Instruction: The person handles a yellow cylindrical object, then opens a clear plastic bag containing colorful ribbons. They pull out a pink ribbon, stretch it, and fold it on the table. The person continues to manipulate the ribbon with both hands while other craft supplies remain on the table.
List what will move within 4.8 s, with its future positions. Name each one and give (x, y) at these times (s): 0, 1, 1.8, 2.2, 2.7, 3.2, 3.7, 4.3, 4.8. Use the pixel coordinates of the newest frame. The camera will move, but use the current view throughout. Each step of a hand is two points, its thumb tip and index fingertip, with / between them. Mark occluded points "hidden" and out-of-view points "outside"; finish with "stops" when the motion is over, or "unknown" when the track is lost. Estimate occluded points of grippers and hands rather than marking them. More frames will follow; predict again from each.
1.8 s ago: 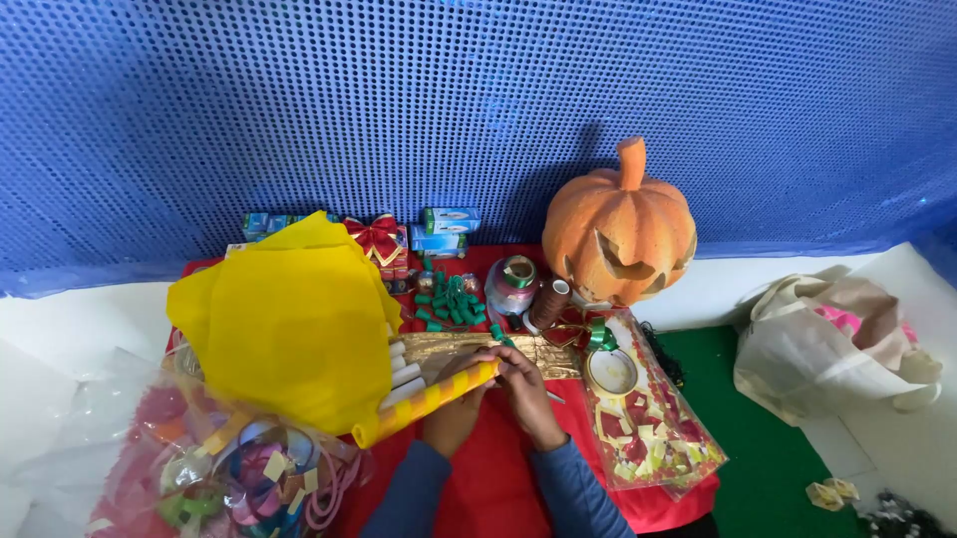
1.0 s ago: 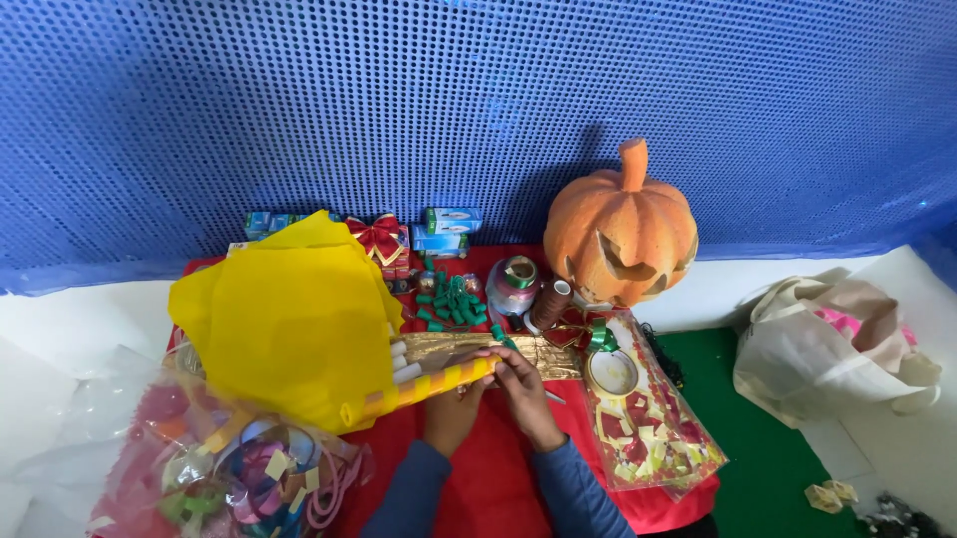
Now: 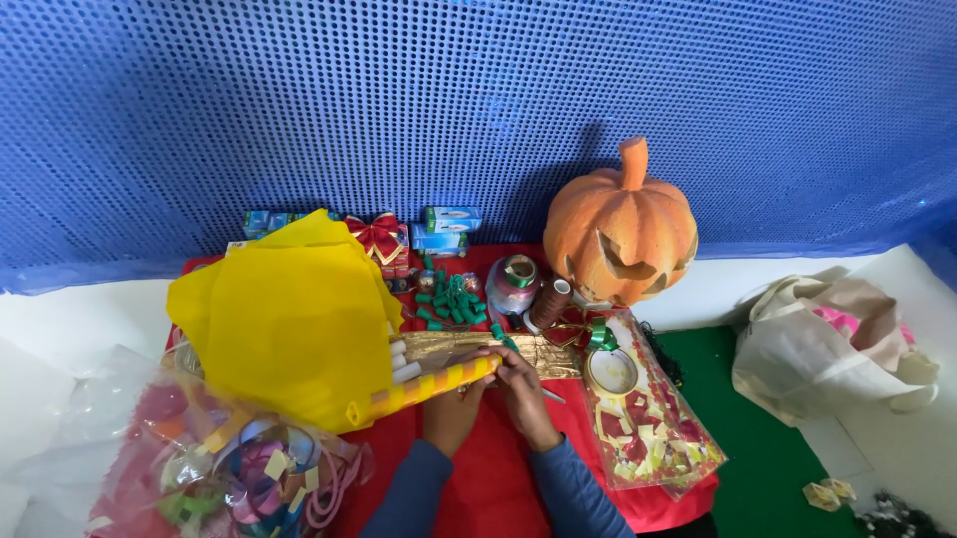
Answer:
yellow tube with orange stripes: (426, 387) (420, 382) (411, 355) (409, 354) (442, 350) (459, 339) (471, 341) (478, 352) (449, 367)
left hand: (487, 371)/(488, 351) (489, 373)/(488, 352) (479, 365)/(483, 359) (480, 367)/(480, 359) (486, 385)/(473, 379) (486, 389)/(474, 371) (484, 395)/(465, 380) (459, 361)/(445, 326) (413, 345)/(410, 330)
right hand: (497, 368)/(485, 352) (506, 357)/(484, 351) (505, 360)/(480, 353) (508, 359)/(484, 350) (481, 373)/(482, 346) (469, 378)/(473, 354) (471, 377)/(476, 357) (482, 380)/(481, 365) (474, 397)/(472, 380)

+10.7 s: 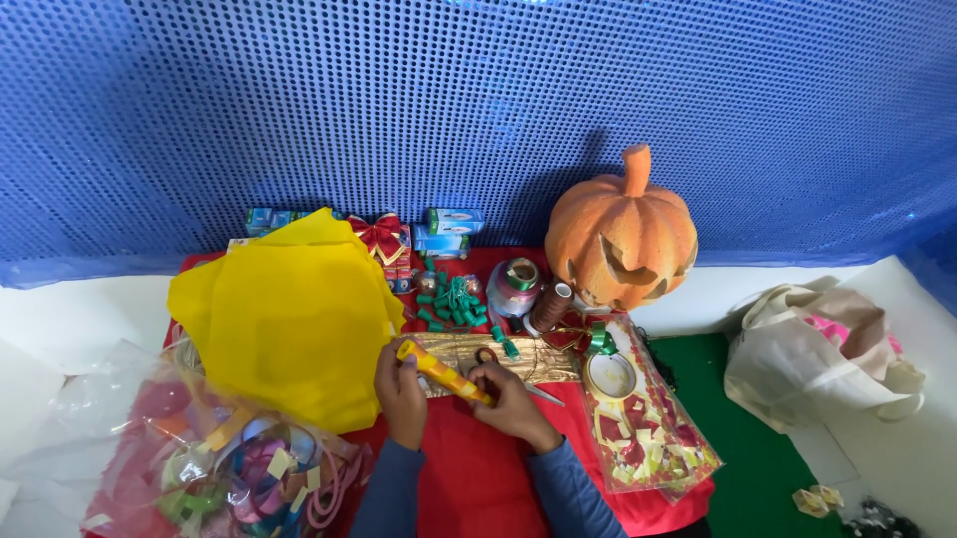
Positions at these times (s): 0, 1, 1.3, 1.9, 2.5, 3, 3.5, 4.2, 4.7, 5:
yellow tube with orange stripes: (446, 375) (447, 376) (446, 376) (454, 365) (459, 362) (462, 362) (464, 358) (451, 363) (454, 382) (462, 388)
left hand: (408, 359)/(414, 343) (415, 361)/(417, 342) (413, 360)/(415, 342) (431, 351)/(427, 344) (461, 367)/(460, 360) (465, 375)/(462, 360) (462, 370)/(451, 342) (450, 359)/(446, 351) (456, 368)/(456, 364) (464, 373)/(463, 377)
right hand: (473, 403)/(468, 387) (474, 401)/(469, 384) (474, 403)/(469, 384) (473, 394)/(469, 380) (469, 388)/(469, 375) (470, 387)/(467, 374) (473, 385)/(475, 373) (461, 390)/(470, 376) (486, 359)/(490, 363) (484, 362)/(486, 364)

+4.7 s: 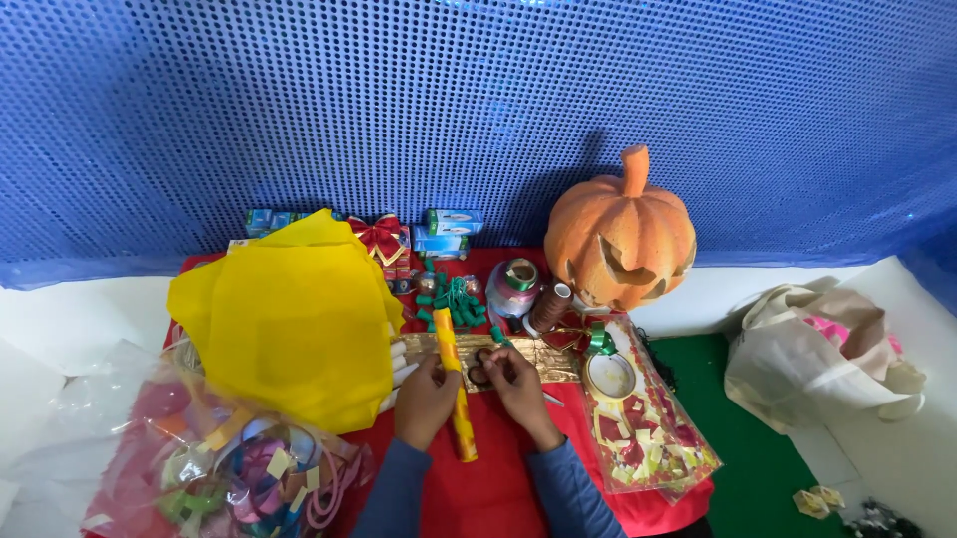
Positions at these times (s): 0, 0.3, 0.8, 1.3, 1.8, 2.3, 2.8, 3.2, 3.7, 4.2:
yellow tube with orange stripes: (455, 384) (462, 390) (466, 394) (478, 394) (497, 402) (505, 411) (578, 402) (574, 404) (572, 407) (570, 411)
left hand: (456, 370)/(456, 366) (465, 376)/(464, 379) (466, 378)/(464, 381) (485, 382)/(478, 375) (504, 389)/(497, 378) (507, 424)/(493, 398) (337, 529)/(320, 490) outside/(186, 534) outside/(205, 516) (249, 524)/(206, 513)
right hand: (486, 361)/(490, 365) (484, 364)/(486, 367) (477, 373)/(479, 374) (494, 367)/(492, 358) (515, 427)/(515, 410) (519, 458)/(524, 439) (583, 447)/(598, 429) stops

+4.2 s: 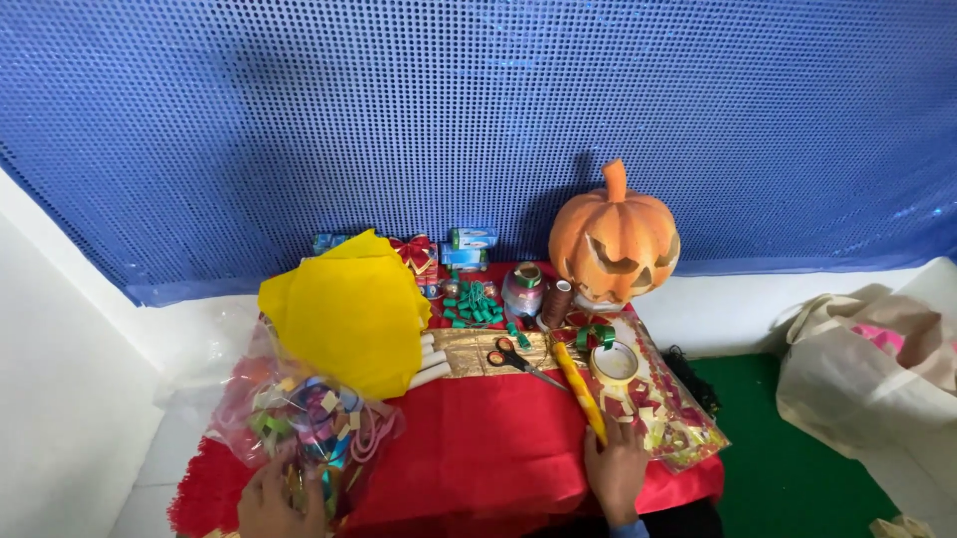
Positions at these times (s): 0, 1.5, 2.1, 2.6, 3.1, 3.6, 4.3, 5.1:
clear plastic bag of colorful ribbons: (298, 409) (302, 406) (328, 397) (395, 447) (402, 443) (456, 472) stops
left hand: (314, 462)/(284, 454) (351, 454)/(292, 450) (346, 476)/(353, 447) (343, 484)/(357, 456) (396, 495)/(333, 452) (420, 533)/(379, 459) (423, 533)/(374, 459) (422, 523)/(364, 460)
right hand: (592, 429)/(605, 411) (591, 429)/(606, 413) (592, 430)/(605, 414) (591, 430)/(606, 414) (577, 432)/(604, 413) (568, 452)/(560, 440) (511, 468)/(514, 410) (529, 453)/(521, 439)

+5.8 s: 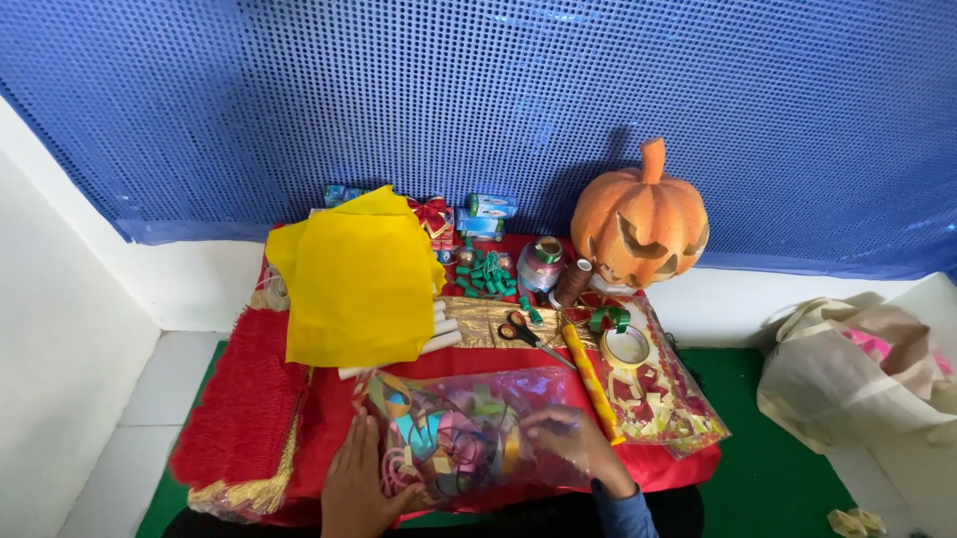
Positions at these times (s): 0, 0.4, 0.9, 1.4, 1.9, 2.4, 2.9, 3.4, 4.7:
clear plastic bag of colorful ribbons: (470, 435) (470, 435) (466, 434) (466, 434) (467, 436) (471, 437) (472, 437) (473, 431) (450, 426)
pale lilac-pink ribbon: hidden hidden hidden hidden hidden (516, 444) (564, 413) (554, 430) (605, 403)
left hand: (423, 484)/(368, 417) (423, 483)/(370, 417) (424, 482)/(372, 417) (425, 482)/(374, 416) (424, 482)/(374, 415) (424, 481)/(374, 415) (423, 480)/(372, 415) (461, 469)/(409, 397) (513, 427)/(516, 419)
right hand: (528, 433)/(520, 426) (525, 438)/(513, 413) (513, 447)/(497, 430) (500, 452)/(488, 447) (498, 451)/(498, 453) (538, 430)/(533, 417) (606, 404)/(599, 399) (586, 416)/(582, 416) (670, 414)/(661, 412)

